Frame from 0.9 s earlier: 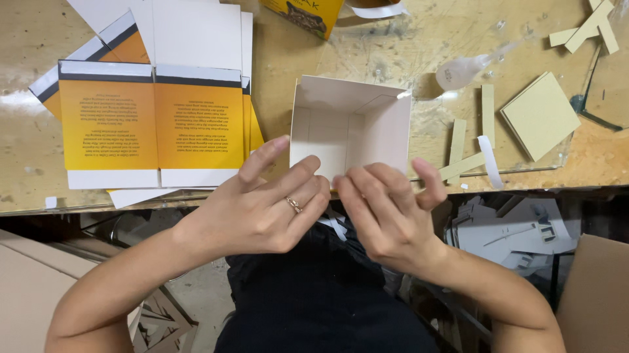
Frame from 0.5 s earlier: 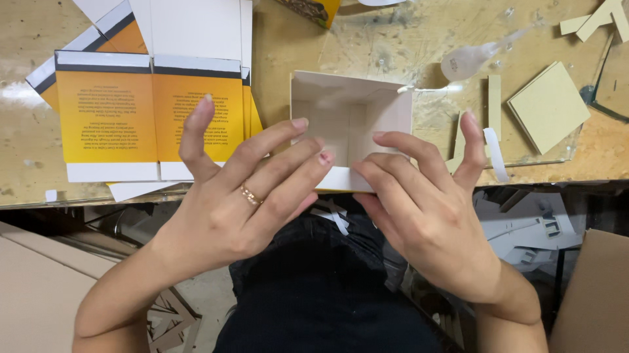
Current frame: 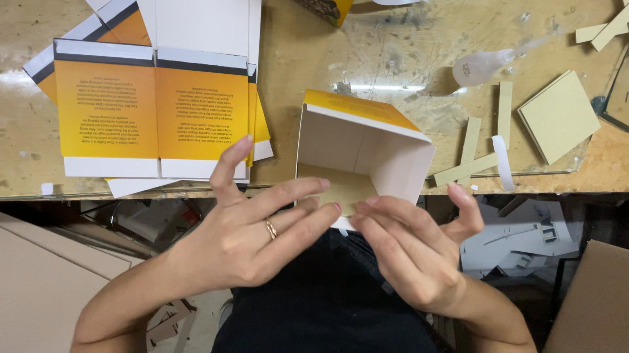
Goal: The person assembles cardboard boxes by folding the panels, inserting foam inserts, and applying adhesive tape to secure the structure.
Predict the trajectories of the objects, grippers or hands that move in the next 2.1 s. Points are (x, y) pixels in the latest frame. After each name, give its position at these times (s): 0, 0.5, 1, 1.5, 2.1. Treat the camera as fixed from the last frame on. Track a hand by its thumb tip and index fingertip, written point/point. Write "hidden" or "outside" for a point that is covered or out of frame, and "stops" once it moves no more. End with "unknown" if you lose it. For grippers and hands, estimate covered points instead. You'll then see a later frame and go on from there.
open yellow and white cardboard box: (362, 157) (363, 119) (367, 116) (366, 116) (329, 124)
left hand: (313, 217)/(332, 209) (313, 167)/(340, 149) (292, 170)/(329, 154) (340, 170)/(331, 176) (338, 163)/(394, 94)
right hand: (367, 218)/(357, 217) (369, 177)/(376, 175) (366, 174)/(361, 176) (374, 174)/(362, 174) (345, 168)/(350, 172)

